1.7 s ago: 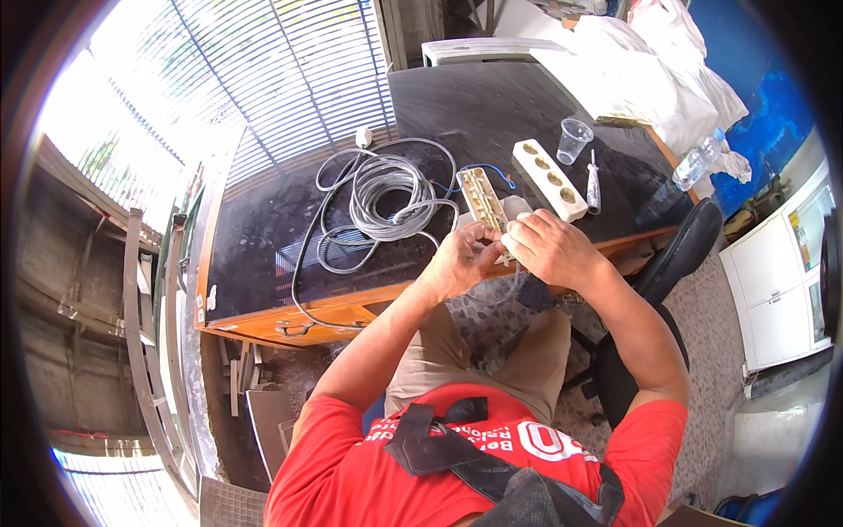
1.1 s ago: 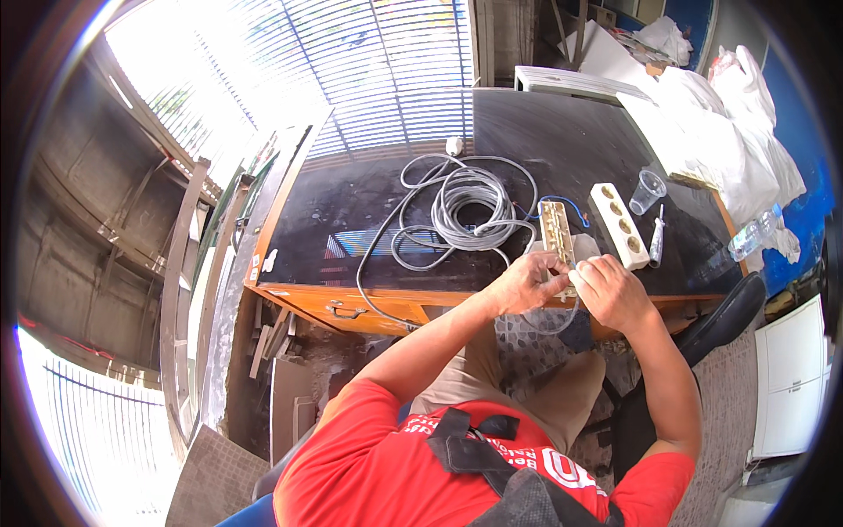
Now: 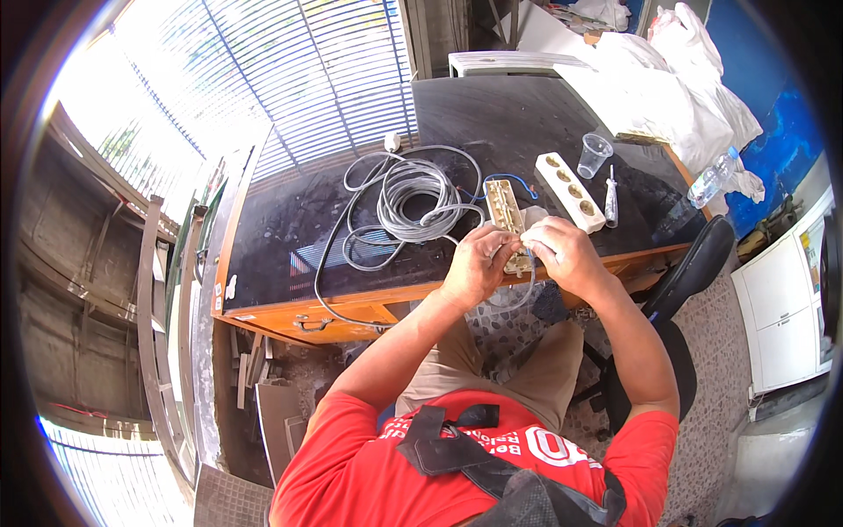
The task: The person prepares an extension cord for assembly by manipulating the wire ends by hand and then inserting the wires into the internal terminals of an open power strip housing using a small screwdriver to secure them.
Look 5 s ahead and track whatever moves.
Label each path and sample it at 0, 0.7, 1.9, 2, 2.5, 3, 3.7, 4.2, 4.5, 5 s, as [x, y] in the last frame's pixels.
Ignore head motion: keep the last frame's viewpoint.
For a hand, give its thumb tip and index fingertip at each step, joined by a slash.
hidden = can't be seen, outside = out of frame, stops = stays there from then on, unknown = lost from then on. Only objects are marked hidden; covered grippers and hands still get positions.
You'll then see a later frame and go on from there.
left hand: [517, 246]/[514, 241] [518, 251]/[515, 243] [493, 243]/[492, 244] [496, 244]/[493, 244] [497, 243]/[496, 244] [498, 243]/[495, 246] [499, 243]/[496, 244] [501, 240]/[499, 236] [496, 249]/[491, 242] [499, 246]/[493, 240]
right hand: [529, 244]/[528, 238] [530, 241]/[532, 240] [511, 255]/[524, 239] stops

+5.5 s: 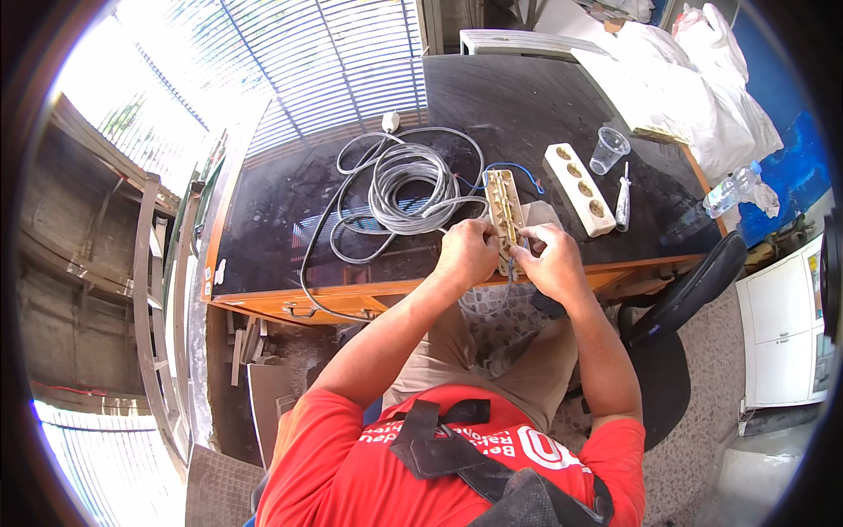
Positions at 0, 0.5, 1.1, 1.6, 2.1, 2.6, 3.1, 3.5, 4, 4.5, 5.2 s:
white-handled screwdriver: [624, 199] [624, 199] [623, 195] [674, 214] [568, 199] [559, 199] [549, 195] [549, 194] [544, 197] [548, 196] [540, 196]
left hand: [494, 237]/[491, 235] [496, 237]/[494, 237] [495, 236]/[495, 234] [501, 241]/[500, 233] [501, 240]/[507, 230] [507, 242]/[514, 231] stops
right hand: [513, 250]/[522, 234] [513, 251]/[522, 234] [620, 205]/[637, 206] [690, 216]/[703, 213] [602, 183]/[611, 150] [588, 176]/[595, 140] [567, 167]/[570, 130] [570, 167]/[571, 129] [563, 178]/[569, 139] [567, 174]/[568, 136] [560, 166]/[565, 121]

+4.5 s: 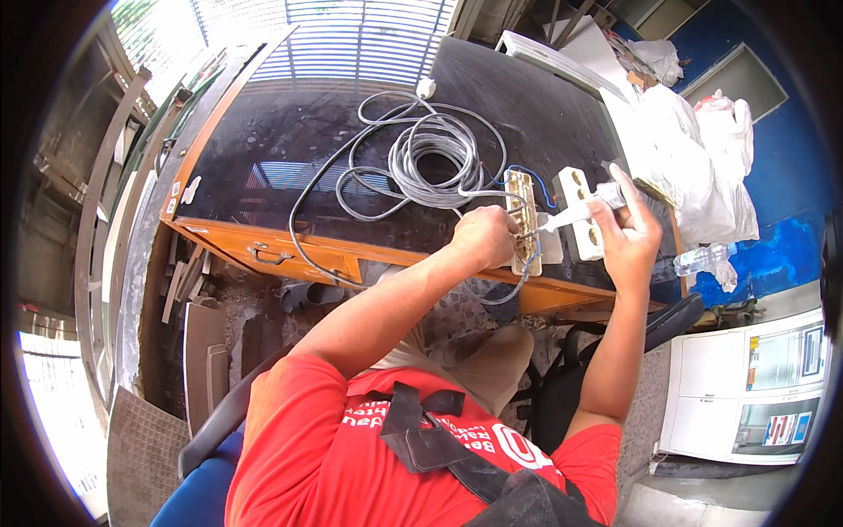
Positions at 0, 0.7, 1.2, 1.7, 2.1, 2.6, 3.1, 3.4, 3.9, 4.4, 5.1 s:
right hand: [597, 201]/[606, 169] [597, 193]/[615, 159] [586, 196]/[606, 162] [583, 199]/[598, 167] [588, 196]/[604, 168] [589, 197]/[603, 165] [591, 191]/[608, 161] [583, 198]/[598, 167] [588, 195]/[607, 167] [586, 195]/[598, 168] [576, 189]/[607, 155]

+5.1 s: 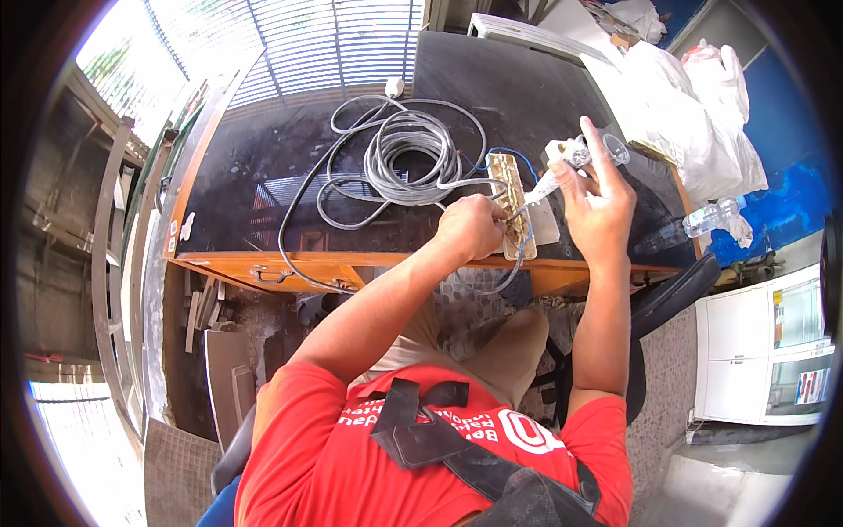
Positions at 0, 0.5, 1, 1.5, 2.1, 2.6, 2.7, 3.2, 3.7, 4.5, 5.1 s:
white-handled screwdriver: [548, 182] [679, 237] [623, 218] stops
left hand: [500, 229]/[502, 220] [483, 208]/[485, 188] [486, 258]/[489, 245] [496, 295]/[499, 270] [503, 264]/[509, 241] [508, 268]/[512, 246] [506, 265]/[513, 247] [505, 261]/[514, 245] [508, 260]/[518, 242] [515, 262]/[518, 242] [515, 262]/[526, 240]
right hand: [553, 161]/[580, 119] [697, 257]/[712, 266] [615, 232]/[627, 224] [508, 274]/[519, 265] [510, 264]/[513, 253] [522, 259]/[523, 249] [522, 260]/[523, 252] [526, 259]/[525, 253] [541, 231]/[536, 220] [541, 234]/[537, 229] [538, 244]/[537, 234]

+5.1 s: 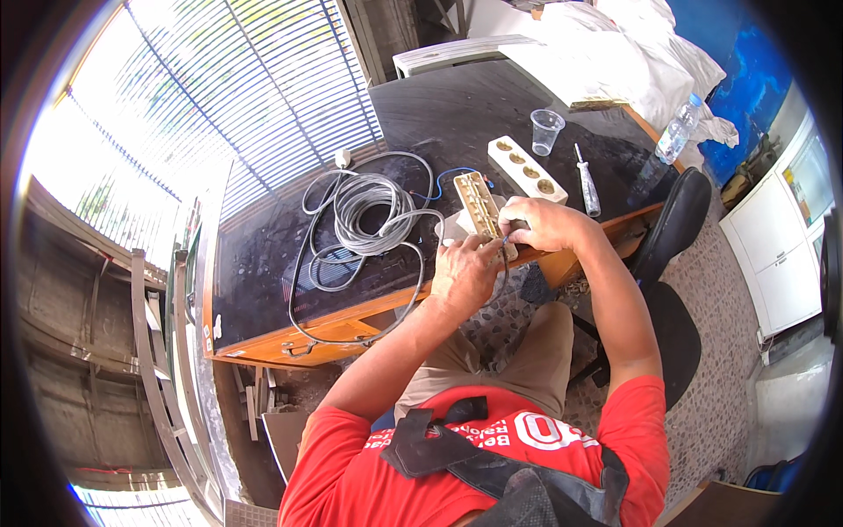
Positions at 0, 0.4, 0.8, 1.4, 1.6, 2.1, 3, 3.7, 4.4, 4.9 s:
left hand: [497, 266]/[498, 242] [496, 267]/[499, 241] [494, 265]/[496, 247] [495, 266]/[492, 247] [497, 266]/[492, 247] [498, 265]/[494, 245] [503, 264]/[491, 228] [500, 268]/[494, 227] [497, 263]/[509, 220] [485, 266]/[506, 232]
right hand: [512, 241]/[508, 233] [512, 242]/[510, 232] [516, 248]/[514, 237] [503, 263]/[505, 244] [507, 265]/[509, 247] [513, 259]/[509, 243] [515, 237]/[514, 229] [511, 245]/[512, 244] [510, 242]/[513, 237] [509, 265]/[512, 244]

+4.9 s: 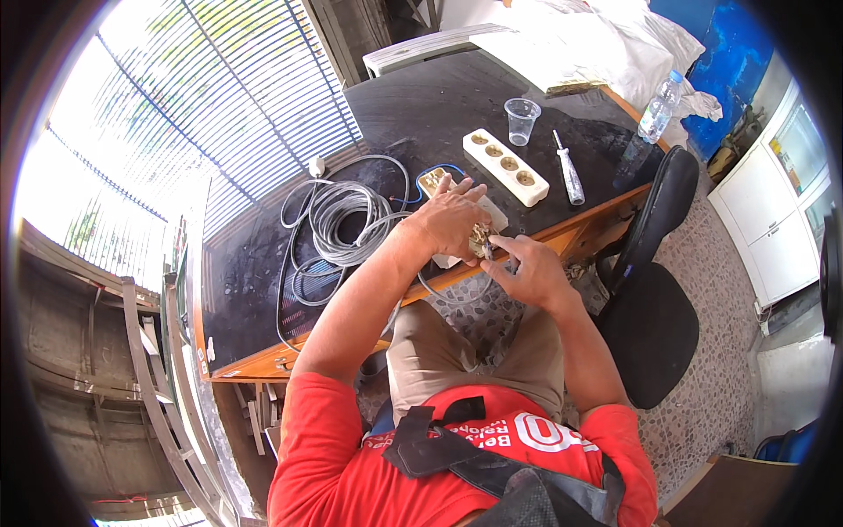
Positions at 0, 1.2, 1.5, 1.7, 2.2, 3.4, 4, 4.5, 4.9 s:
left hand: [469, 265]/[488, 228] [472, 245]/[487, 231] [475, 244]/[487, 231] [473, 242]/[487, 231] [466, 258]/[484, 230] [478, 275]/[484, 221] [473, 285]/[450, 257] [462, 278]/[458, 272] [453, 263]/[457, 242]
right hand: [494, 262]/[496, 239] [496, 250]/[494, 248] [492, 250]/[492, 251] [491, 253]/[490, 249] [488, 253]/[488, 249] [492, 245]/[484, 238] [481, 249]/[482, 241] [470, 256]/[466, 245] [471, 260]/[465, 244]

